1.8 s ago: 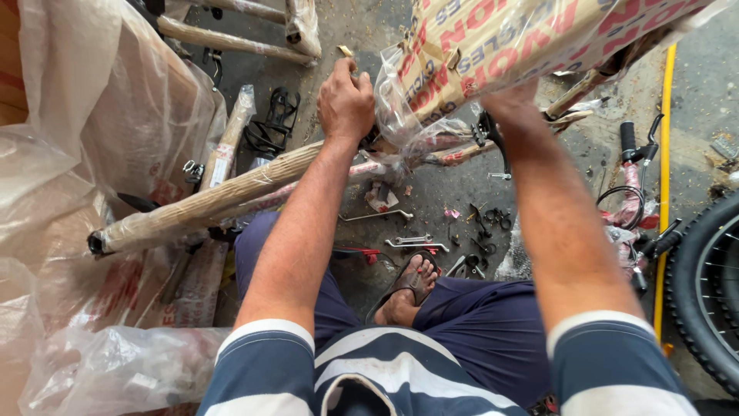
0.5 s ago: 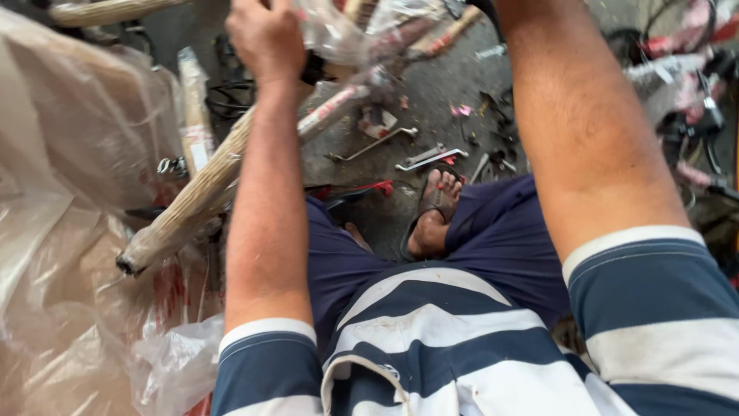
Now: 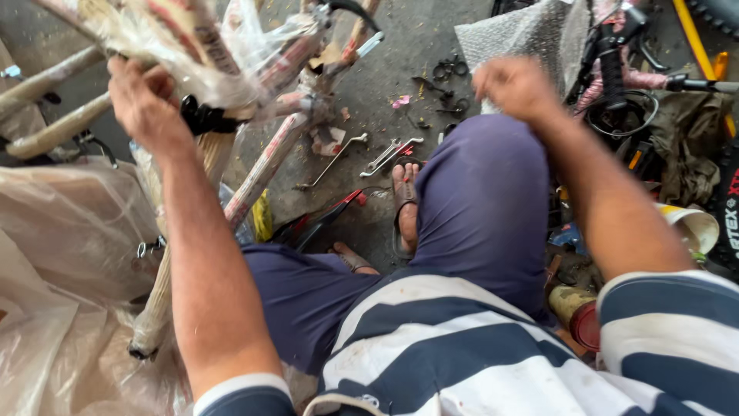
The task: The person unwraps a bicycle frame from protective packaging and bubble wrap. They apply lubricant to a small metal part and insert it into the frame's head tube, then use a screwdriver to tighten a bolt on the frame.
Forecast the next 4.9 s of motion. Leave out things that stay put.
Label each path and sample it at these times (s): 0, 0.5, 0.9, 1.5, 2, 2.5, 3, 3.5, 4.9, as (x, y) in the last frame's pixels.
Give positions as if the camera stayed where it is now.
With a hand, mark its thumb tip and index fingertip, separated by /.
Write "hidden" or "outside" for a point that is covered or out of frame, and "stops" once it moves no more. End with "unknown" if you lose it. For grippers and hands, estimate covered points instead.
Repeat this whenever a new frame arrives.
black quick-release lever bolt: hidden hidden hidden (450, 178) (428, 183) (436, 202) (419, 219) hidden (448, 206)
left hand: (119, 73)/(148, 68) (271, 245)/(263, 234) (359, 222)/(349, 207) (447, 195)/(460, 174) (434, 199)/(428, 168) (435, 213)/(439, 193) (410, 203)/(399, 219) (435, 214)/(414, 220) (452, 201)/(431, 210)
right hand: (485, 84)/(477, 92) (433, 98)/(430, 93) (472, 84)/(473, 69) (470, 188)/(472, 162) (447, 199)/(434, 194) (451, 197)/(431, 190) (428, 233)/(429, 220) (429, 231)/(426, 223) (441, 212)/(443, 204)

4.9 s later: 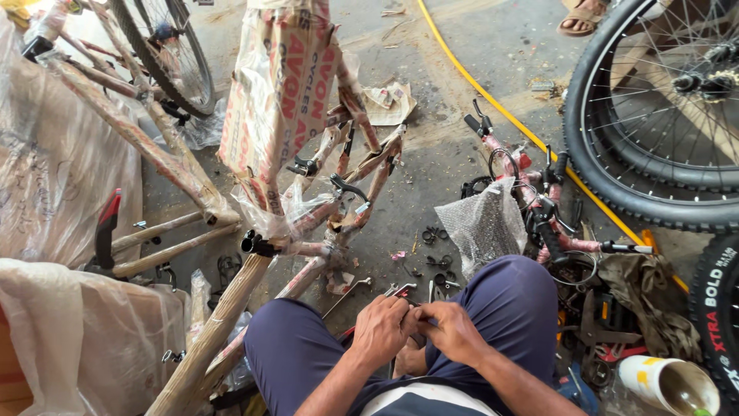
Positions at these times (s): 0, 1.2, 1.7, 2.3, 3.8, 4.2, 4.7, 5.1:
black quick-release lever bolt: (418, 320) (422, 313) (429, 308) (433, 314) (415, 294) (388, 292) stops
plastic oil bottle with green cap: (691, 403) (691, 403) (691, 403) (691, 403) (635, 283) (451, 258) (442, 260) (441, 262)
left hand: (418, 311)/(403, 320) (415, 306)/(406, 312) (393, 291)/(404, 301) (422, 324)/(425, 330) (414, 308)/(403, 301) (390, 303)/(376, 309) stops
right hand: (415, 328)/(417, 321) (421, 325)/(422, 313) (425, 316)/(424, 306) (477, 317)/(488, 298) (664, 313)/(643, 293) (438, 280)/(446, 250) (430, 282)/(443, 250) (431, 282)/(443, 248)

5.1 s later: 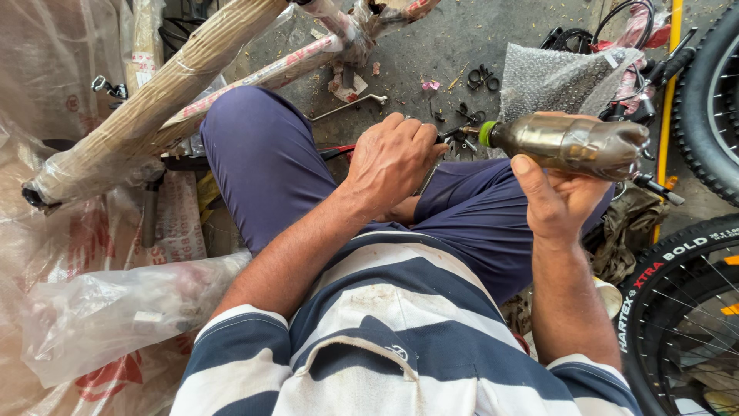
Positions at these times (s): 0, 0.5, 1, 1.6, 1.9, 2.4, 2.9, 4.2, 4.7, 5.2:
black quick-release lever bolt: (448, 136) (450, 134) (445, 131) (450, 123) (456, 123) (456, 127) (457, 125) (448, 136) stops
plastic oil bottle with green cap: (566, 144) (568, 144) (569, 147) (590, 147) (615, 144) (594, 141) (586, 145) (579, 159) (581, 160) (590, 153)
left hand: (445, 150)/(422, 147) (447, 147)/(423, 146) (448, 143)/(426, 142) (447, 143)/(428, 137) (444, 144)/(430, 139) (450, 146)/(434, 139) (447, 132)/(447, 157) (438, 126)/(447, 158) stops
right hand: (525, 160)/(574, 125) (526, 156)/(577, 124) (524, 158)/(579, 125) (541, 161)/(601, 128) (573, 160)/(630, 127) (544, 155)/(600, 124) (546, 158)/(604, 131) (531, 169)/(583, 139) (533, 170)/(590, 137) (542, 164)/(593, 136)

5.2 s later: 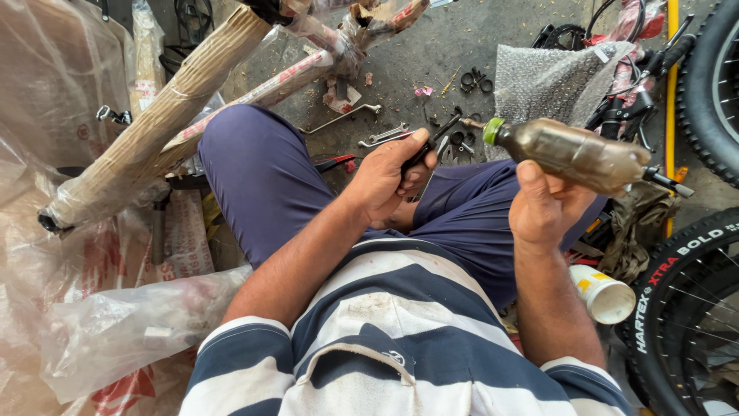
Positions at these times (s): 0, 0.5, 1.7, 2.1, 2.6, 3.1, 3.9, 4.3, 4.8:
black quick-release lever bolt: (432, 141) (427, 141) (434, 151) (442, 137) hidden hidden (408, 125) (420, 113) (403, 115)
plastic oil bottle with green cap: (568, 153) (567, 154) (561, 163) (567, 163) (711, 265) (605, 303) stops
left hand: (419, 132)/(429, 164) (415, 130)/(423, 165) (423, 140)/(433, 172) (432, 147)/(431, 164) (388, 145)/(385, 143) (404, 165)/(405, 163) (413, 146)/(406, 121) (419, 142)/(414, 112) (398, 123)/(401, 112)
right hand: (525, 165)/(574, 135) (519, 166)/(569, 138) (514, 174)/(562, 140) (518, 174)/(567, 143) (708, 272)/(693, 264) (653, 266)/(652, 262) (435, 138)/(425, 125) (426, 130)/(429, 114) (424, 127)/(425, 114)

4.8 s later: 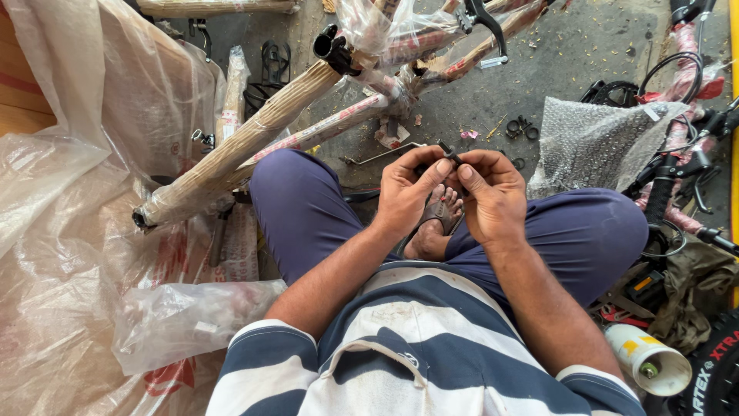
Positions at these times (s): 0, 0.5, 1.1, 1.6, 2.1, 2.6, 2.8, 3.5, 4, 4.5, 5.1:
black quick-release lever bolt: (448, 157) (439, 157) (443, 156) (387, 97) (369, 72) (367, 64) (364, 58) stops
left hand: (442, 164)/(446, 154) (433, 163)/(441, 152) (436, 165)/(438, 162) (355, 125)/(358, 117) (312, 16)/(310, 1) (331, 16)/(333, 2) (332, 17)/(333, 5) (336, 19)/(339, 18) (344, 24)/(345, 22) stops
right hand: (466, 169)/(468, 158) (455, 172)/(460, 159) (445, 176)/(452, 157) (400, 114)/(400, 101) (381, 86)/(383, 76) (376, 75)/(381, 64) (371, 65)/(379, 63) (362, 67)/(371, 58) (362, 67)/(371, 58) (354, 64)/(361, 56) (360, 66)/(367, 59)

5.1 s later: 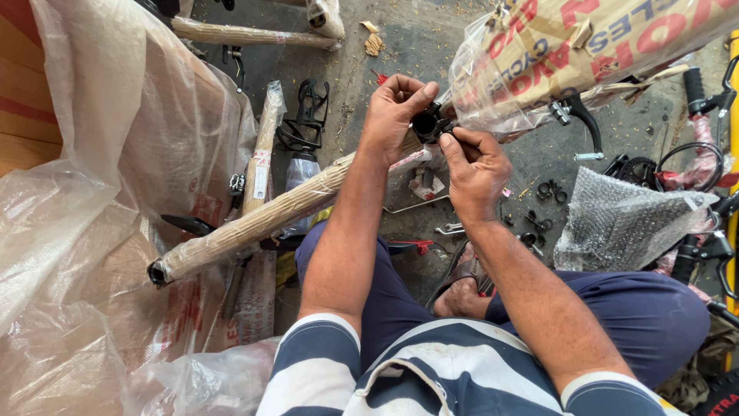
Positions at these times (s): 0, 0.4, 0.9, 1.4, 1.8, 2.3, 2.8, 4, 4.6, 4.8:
left hand: (428, 86)/(422, 88) (429, 91)/(428, 78) (432, 87)/(432, 78) (430, 89)/(431, 76) (435, 88)/(435, 77) (435, 92)/(435, 82) (439, 92)/(435, 85) (435, 94)/(435, 87) (437, 92)/(436, 88) (438, 92)/(438, 101)
right hand: (446, 139)/(454, 132) (446, 139)/(453, 131) (446, 138)/(455, 132) (448, 139)/(455, 132) (448, 138)/(455, 134) (447, 139)/(454, 134) (458, 145)/(464, 135) (430, 153)/(442, 141) (415, 160)/(423, 166) (422, 164)/(455, 142)

